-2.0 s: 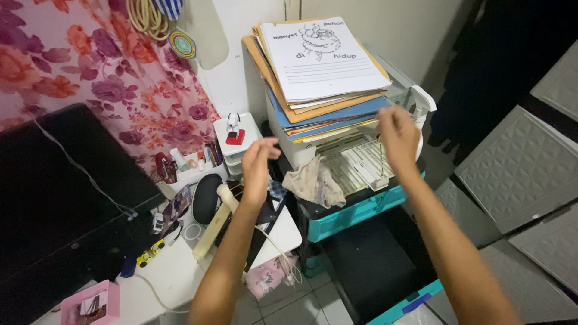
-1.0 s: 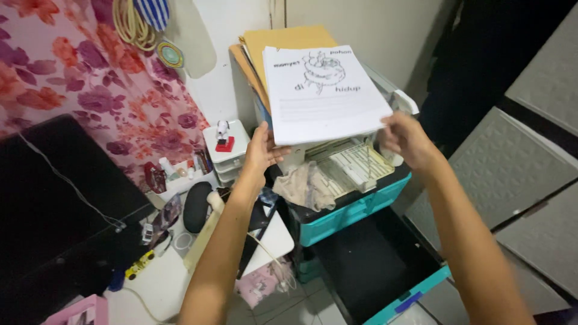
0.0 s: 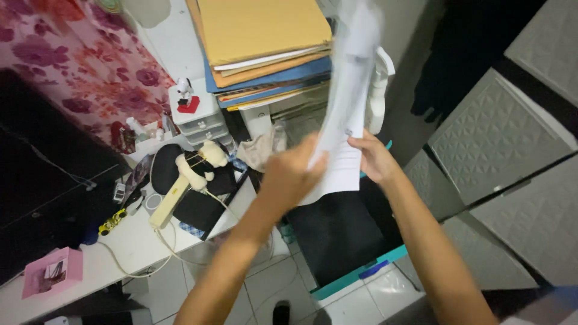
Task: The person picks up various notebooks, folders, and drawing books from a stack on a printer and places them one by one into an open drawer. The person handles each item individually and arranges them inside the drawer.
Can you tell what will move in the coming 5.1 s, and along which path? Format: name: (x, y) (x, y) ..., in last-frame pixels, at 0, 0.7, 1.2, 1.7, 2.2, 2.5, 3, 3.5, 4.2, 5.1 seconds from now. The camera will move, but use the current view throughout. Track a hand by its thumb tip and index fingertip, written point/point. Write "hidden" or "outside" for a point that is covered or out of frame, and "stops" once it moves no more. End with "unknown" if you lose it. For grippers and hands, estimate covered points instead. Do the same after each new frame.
white worksheet papers: (348, 113) (386, 210) (350, 224) (332, 219) (326, 217) (323, 220) (323, 220) (321, 227) stops
yellow envelope with papers: (262, 20) (262, 20) (262, 20) (262, 20) (262, 20) (262, 20) (262, 20) (262, 20) (262, 20) (258, 4)
left hand: (326, 157)/(318, 138) (358, 215)/(354, 209) (330, 230)/(328, 226) (316, 226)/(313, 229) (319, 208)/(310, 209) (319, 206)/(310, 206) (317, 211)/(314, 208) (323, 200)/(325, 198) (305, 149)/(313, 153) (195, 47)/(201, 52)
right hand: (347, 140)/(343, 124) (405, 218)/(403, 216) (376, 222)/(376, 219) (351, 218)/(354, 221) (346, 217)/(347, 221) (342, 222)/(344, 226) (344, 216)/(350, 212) (363, 196)/(361, 197) (376, 119)/(372, 119) (318, 26)/(325, 33)

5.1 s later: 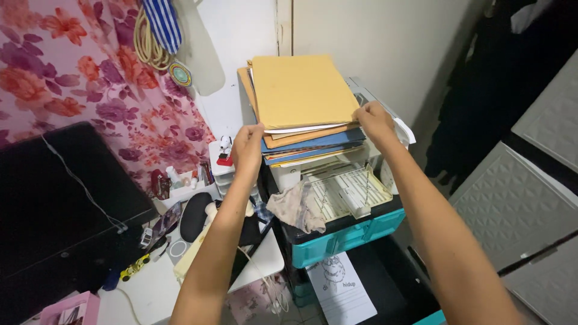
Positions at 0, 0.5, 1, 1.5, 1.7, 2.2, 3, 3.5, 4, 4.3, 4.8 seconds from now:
yellow envelope with papers: (302, 90) (312, 116) (311, 115) (313, 111) (320, 102) (379, 128) (449, 270) (393, 296) (352, 289) (346, 285) (344, 291)
left hand: (262, 125)/(263, 127) (259, 155)/(257, 162) (263, 154)/(265, 152) (265, 148)/(265, 146) (273, 145)/(270, 140) (337, 149)/(333, 143) (418, 257)/(415, 257) (369, 289)/(356, 292) (341, 292)/(328, 293) (347, 273)/(339, 279) (337, 276)/(325, 281)
right hand: (355, 112)/(359, 116) (364, 142)/(363, 150) (343, 132)/(346, 132) (343, 126)/(346, 121) (356, 127)/(359, 122) (425, 173)/(433, 146) (476, 295)/(480, 295) (420, 276)/(415, 283) (378, 267)/(377, 263) (368, 273)/(367, 273) (358, 279)/(363, 280)

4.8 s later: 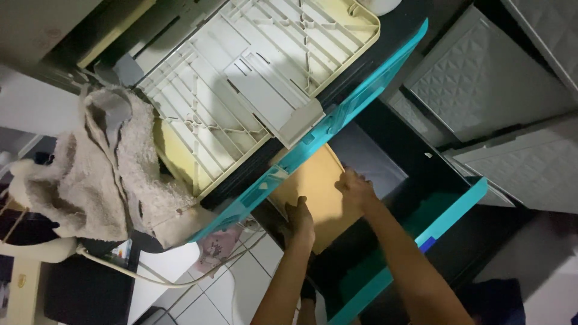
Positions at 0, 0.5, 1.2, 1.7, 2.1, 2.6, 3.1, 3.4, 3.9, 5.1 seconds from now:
yellow envelope with papers: (321, 194) (321, 196) (320, 197) (318, 220) stops
left hand: (302, 195)/(289, 202) (299, 196)/(288, 202) (302, 199)/(287, 201) (308, 245)/(309, 223) outside unknown
right hand: (336, 184)/(342, 181) (346, 165)/(352, 162) (341, 184)/(348, 162) (406, 193)/(395, 179) unknown

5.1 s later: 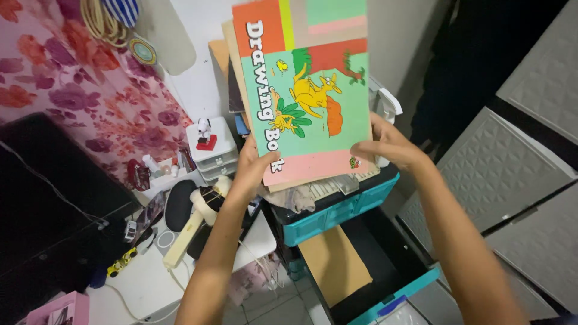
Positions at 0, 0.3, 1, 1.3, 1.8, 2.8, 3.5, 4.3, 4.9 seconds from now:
green drawing book with brown envelope: (307, 90) (338, 123) (305, 169) (342, 158) (413, 210) (343, 254) (338, 254) (335, 266) (335, 266)
left hand: (279, 154)/(268, 127) (288, 172)/(283, 156) (277, 184)/(268, 170) (303, 182)/(297, 168) (387, 217)/(384, 207) (330, 260)/(327, 265) (333, 245)/(323, 253) (350, 228)/(349, 223) (359, 197)/(367, 193)
right hand: (352, 152)/(347, 118) (354, 178)/(353, 158) (331, 185)/(334, 171) (360, 189)/(361, 179) (432, 243)/(434, 234) (363, 247)/(364, 251) (349, 251)/(359, 245) (386, 242)/(385, 228) (399, 175)/(398, 168)

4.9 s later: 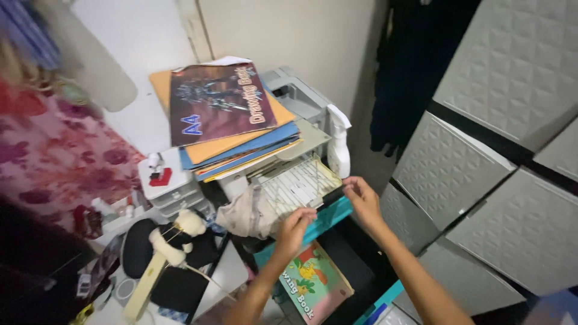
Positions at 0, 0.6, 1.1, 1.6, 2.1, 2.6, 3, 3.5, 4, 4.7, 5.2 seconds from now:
maroon A4 robot drawing book: (219, 101) (218, 101) (223, 123) (241, 154) (332, 186) (371, 267) (336, 269) (318, 265) (314, 266) (317, 263) (313, 279)
left hand: (309, 216)/(316, 211) (152, 145)/(146, 143) (181, 175)/(185, 186) (194, 177)/(192, 171) (309, 211)/(306, 199) (347, 276)/(347, 266) (320, 283)/(317, 285) (308, 265)/(303, 273) (304, 275)/(305, 278) (312, 265)/(307, 263) (318, 241)/(318, 236)
right hand: (344, 189)/(344, 183) (271, 125)/(275, 125) (258, 127)/(271, 134) (273, 151)/(272, 144) (364, 204)/(357, 184) (394, 268)/(390, 265) (358, 259)/(357, 256) (332, 253)/(336, 255) (328, 257)/(328, 246) (335, 262)/(341, 247) (356, 227)/(357, 220)

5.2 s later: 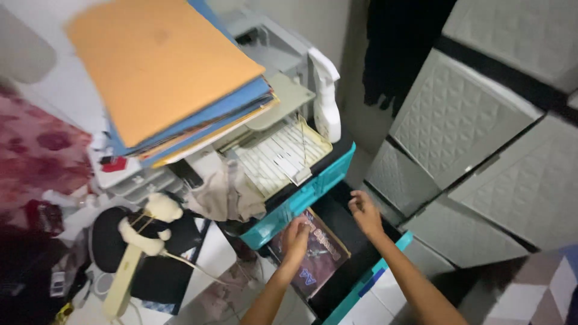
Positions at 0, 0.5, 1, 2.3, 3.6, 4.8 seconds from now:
orange envelope: (163, 63) (163, 63) (163, 63) (171, 112) (371, 204) (310, 238)
left hand: (308, 224)/(308, 218) (232, 210)/(241, 209) (76, 180)/(87, 167) (107, 198)/(101, 187) (358, 243)/(349, 237) (299, 230)/(298, 242)
right hand: (351, 203)/(351, 194) (312, 143)/(308, 134) (252, 67)/(261, 68) (243, 155)/(254, 151) (407, 246)/(398, 221) (333, 232)/(331, 230)

